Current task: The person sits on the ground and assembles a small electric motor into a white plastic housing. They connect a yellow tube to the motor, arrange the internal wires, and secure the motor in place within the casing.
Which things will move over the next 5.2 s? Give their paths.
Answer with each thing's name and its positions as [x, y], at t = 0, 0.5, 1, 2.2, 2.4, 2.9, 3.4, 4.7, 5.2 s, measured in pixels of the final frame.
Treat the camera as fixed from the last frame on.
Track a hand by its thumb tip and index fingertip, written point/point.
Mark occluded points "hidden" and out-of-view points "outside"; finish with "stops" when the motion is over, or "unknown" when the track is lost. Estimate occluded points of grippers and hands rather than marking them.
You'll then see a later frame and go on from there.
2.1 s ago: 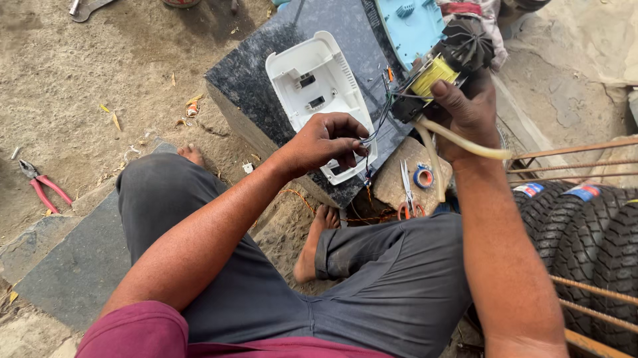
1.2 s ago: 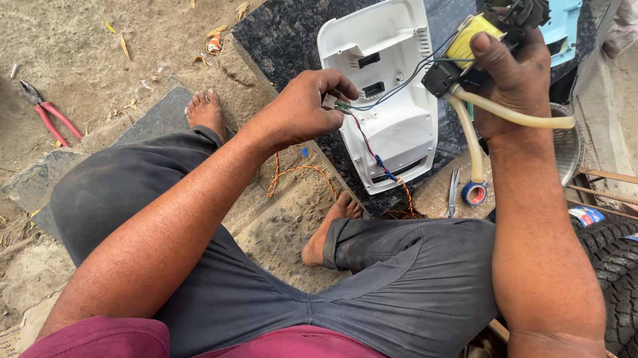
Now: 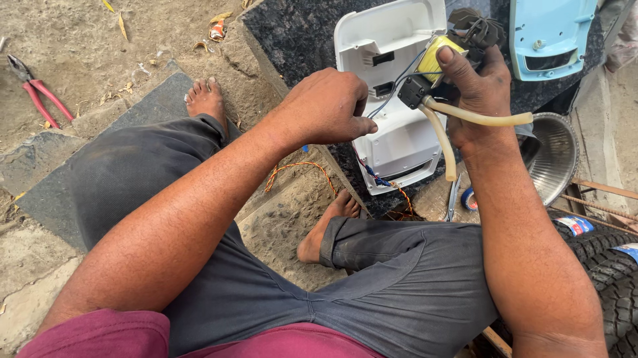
electric motor with fan and yellow tubes: [449, 60] [461, 48] [498, 44] [454, 66] [452, 66] [437, 77] [444, 58] [431, 68] [404, 76]
twisted orange power cord with connector: [373, 175] [369, 174] [373, 171] [366, 171] [365, 173] [366, 194] stops
left hand: [370, 132]/[350, 118] [368, 124]/[355, 104] [369, 107]/[354, 97] [357, 98]/[341, 90] [357, 101]/[343, 91] [418, 92]/[398, 19] [433, 71]/[414, 30] [423, 87]/[407, 29] [411, 80]/[399, 62]
right hand: [443, 58]/[456, 33] [460, 47]/[470, 24] [500, 42]/[510, 15] [442, 75]/[463, 29] [435, 92]/[459, 34] [406, 109]/[435, 59] [426, 58]/[450, 27] [399, 102]/[437, 45] [383, 116]/[408, 46]

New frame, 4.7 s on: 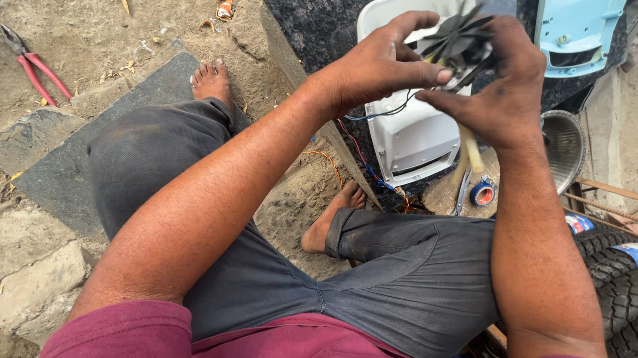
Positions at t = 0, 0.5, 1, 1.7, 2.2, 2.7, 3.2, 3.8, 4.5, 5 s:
electric motor with fan and yellow tubes: [454, 60] [426, 67] [417, 58] [432, 57] [471, 97] [462, 96] [432, 70] [419, 63] [410, 71] [411, 56]
left hand: [445, 79]/[429, 17] [436, 71]/[420, 52] [392, 30]/[417, 29] [424, 68]/[420, 23] [451, 157]/[482, 27] [446, 126]/[470, 33] [430, 57]/[412, 43] [418, 51]/[402, 40] [410, 65]/[400, 43] [398, 35]/[386, 20]
right hand: [419, 93]/[464, 36] [401, 107]/[436, 36] [451, 90]/[459, 65] [497, 59]/[493, 31] [480, 124]/[492, 47] [468, 120]/[481, 58] [466, 73]/[454, 65] [419, 92]/[436, 51] [411, 93]/[432, 67] [413, 89]/[436, 63]

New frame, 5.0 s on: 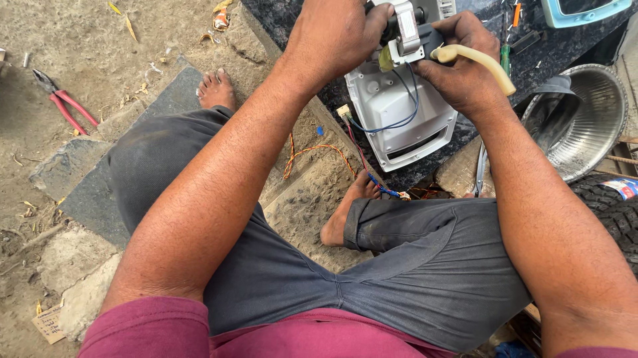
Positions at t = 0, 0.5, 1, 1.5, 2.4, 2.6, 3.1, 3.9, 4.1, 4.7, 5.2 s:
electric motor with fan and yellow tubes: [405, 32] [427, 24] [427, 18] [420, 53] [462, 11] [466, 3] [433, 14] [417, 17] [413, 25] [417, 48] [415, 45]
twisted orange power cord with connector: [379, 185] [379, 185] [379, 185] [379, 185] [381, 183] [382, 178] [374, 163] stops
left hand: [387, 11]/outside outside outside [431, 34]/outside [419, 31]/[420, 64] [414, 62]/[406, 69] [387, 39]/outside [393, 18]/outside [391, 25]/outside [395, 46]/[391, 19] [386, 69]/outside
right hand: [413, 67]/[434, 34] [427, 55]/[454, 14] [431, 58]/[474, 6] [453, 61]/[449, 8] [493, 6]/[466, 4] [505, 1]/outside [466, 12]/[450, 9] [430, 49]/[413, 36] [428, 50]/[448, 35] [409, 84]/[427, 4] [417, 73]/[423, 13]

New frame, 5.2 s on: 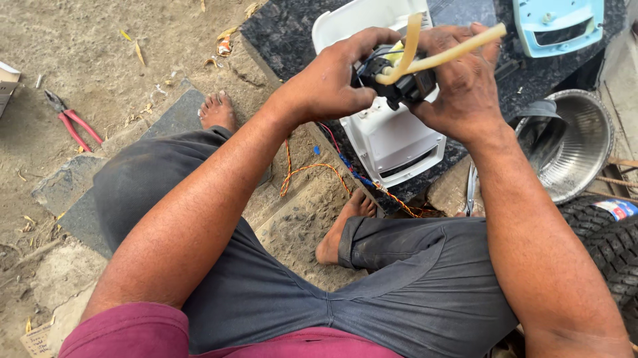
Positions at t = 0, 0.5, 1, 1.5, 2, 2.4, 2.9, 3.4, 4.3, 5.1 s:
electric motor with fan and yellow tubes: [404, 72] [385, 81] [393, 45] [415, 45] [421, 53] [402, 66] [380, 82] [385, 68] [395, 79] [405, 83]
white plastic housing: [383, 97] [383, 97] [383, 97] [383, 97] [383, 97] [388, 87] [391, 102] [392, 102] [394, 111] hidden
left hand: [376, 93]/[400, 29] [381, 92]/[379, 64] [394, 66]/[376, 32] [383, 55]/[377, 41] [367, 49]/[367, 39] [321, 48]/[331, 30] [334, 72]/[349, 50] [355, 75]/[351, 29] [349, 77]/[347, 70] unknown
right hand: [407, 97]/[410, 43] [396, 92]/[371, 67] [427, 62]/[417, 47] [442, 47]/[417, 27] [454, 53]/[425, 37] [427, 70]/[416, 57] [402, 80]/[395, 71] [406, 71]/[400, 60] [421, 67]/[421, 69] unknown

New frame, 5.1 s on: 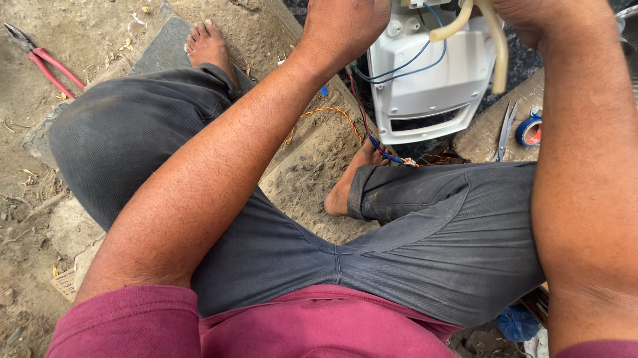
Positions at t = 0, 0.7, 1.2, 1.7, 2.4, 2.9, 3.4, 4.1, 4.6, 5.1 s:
electric motor with fan and yellow tubes: outside [441, 2] outside outside [450, 15] [436, 5] outside [434, 6] [441, 4] [441, 4]
white plastic housing: hidden hidden hidden [450, 40] [452, 38] [440, 28] [438, 45] [440, 53] [445, 52] [437, 48]

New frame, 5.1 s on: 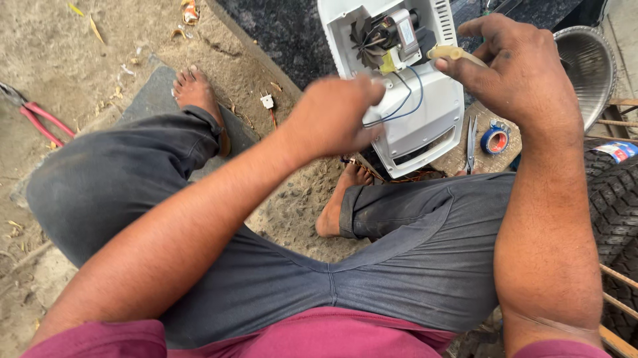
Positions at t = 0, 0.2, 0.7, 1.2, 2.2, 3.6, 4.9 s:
white plastic housing: [401, 76] [401, 76] [401, 76] [401, 76] [399, 70] [388, 68] [382, 78]
twisted orange power cord with connector: [347, 159] [351, 160] [359, 157] [365, 157] [367, 158] [365, 159] [351, 150]
left hand: [374, 126]/[371, 98] [368, 127]/[368, 120] [378, 105]/[369, 94] [380, 73]/[377, 71] [388, 85]/[394, 82] [350, 110]/[390, 103] [335, 76]/[355, 65]
right hand: [443, 68]/[472, 35] [442, 67]/[472, 20] [455, 80]/[481, 37] [458, 111]/[466, 96] [437, 81]/[452, 70] [416, 75]/[437, 53] [498, 88]/[513, 87]

